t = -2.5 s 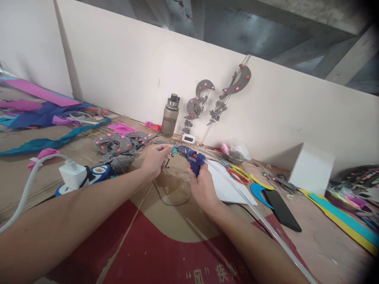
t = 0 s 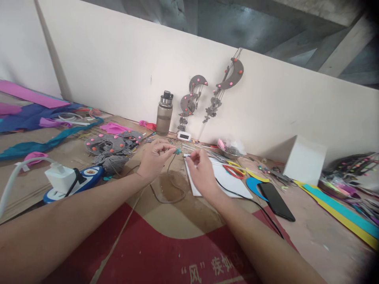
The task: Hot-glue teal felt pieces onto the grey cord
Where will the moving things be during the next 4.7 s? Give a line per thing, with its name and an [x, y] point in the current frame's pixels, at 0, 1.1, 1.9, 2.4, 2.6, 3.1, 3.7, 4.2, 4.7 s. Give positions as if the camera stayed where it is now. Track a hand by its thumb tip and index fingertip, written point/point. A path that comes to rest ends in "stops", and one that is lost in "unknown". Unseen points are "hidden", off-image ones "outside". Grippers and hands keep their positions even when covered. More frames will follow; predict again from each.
small teal felt piece: [178, 151] [186, 155] [186, 156] [183, 157] [183, 159] [185, 157] [182, 158] [182, 161] [182, 162]
left hand: [175, 150]/[176, 150] [182, 154]/[182, 159] [183, 155]/[182, 159] [183, 155]/[181, 159] [184, 156]/[183, 160] [186, 159]/[185, 159] [183, 158]/[180, 159] [182, 161]/[180, 159] [181, 163]/[181, 162]
right hand: [191, 158]/[192, 157] [186, 158]/[183, 164] [185, 160]/[185, 166] [185, 158]/[187, 157] [186, 159]/[184, 159] [187, 159]/[185, 159] [185, 161]/[188, 158] [188, 160]/[187, 161] [187, 161]/[185, 161]

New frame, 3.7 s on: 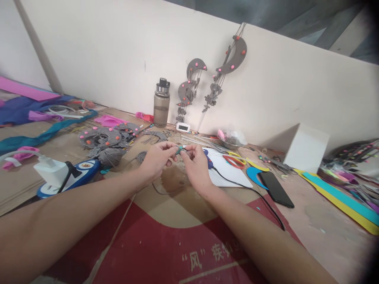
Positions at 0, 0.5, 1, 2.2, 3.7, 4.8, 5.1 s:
small teal felt piece: [180, 149] [180, 152] [181, 153] [181, 159] stops
left hand: [181, 149]/[178, 150] [181, 152]/[179, 150] [180, 154]/[180, 153] [181, 156]/[180, 158] [179, 158]/[178, 158] [179, 159]/[179, 159] [179, 159]/[182, 159]
right hand: [184, 152]/[187, 149] [187, 151]/[185, 152] [186, 152]/[184, 152] [187, 159]/[184, 159] stops

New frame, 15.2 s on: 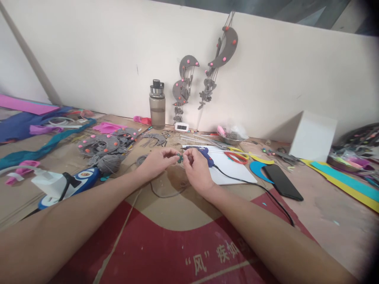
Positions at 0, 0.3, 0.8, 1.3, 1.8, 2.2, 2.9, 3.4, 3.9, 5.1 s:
blue hot glue gun: [204, 153] [204, 153] [204, 153] [204, 153] [204, 153] [204, 153] [204, 153] [204, 153] [200, 152] [187, 138]
small teal felt piece: [181, 159] [181, 158] [180, 157] [179, 158] [179, 157] [179, 157] [175, 154] [170, 143] [165, 139] [164, 140]
left hand: [179, 157]/[181, 159] [178, 158]/[179, 156] [177, 156]/[177, 158] [177, 156]/[177, 157] [178, 156]/[179, 155] [177, 157]/[178, 158] [175, 151]/[174, 152] [169, 143]/[168, 143] [165, 141]/[163, 139] [164, 142]/[162, 143]
right hand: [186, 157]/[184, 158] [186, 157]/[183, 158] [184, 157]/[183, 153] [183, 158]/[182, 159] [182, 157]/[181, 159] [182, 157]/[181, 159] [181, 158]/[180, 161] [176, 164]/[172, 164] [202, 159]/[210, 160] [189, 151]/[186, 142]

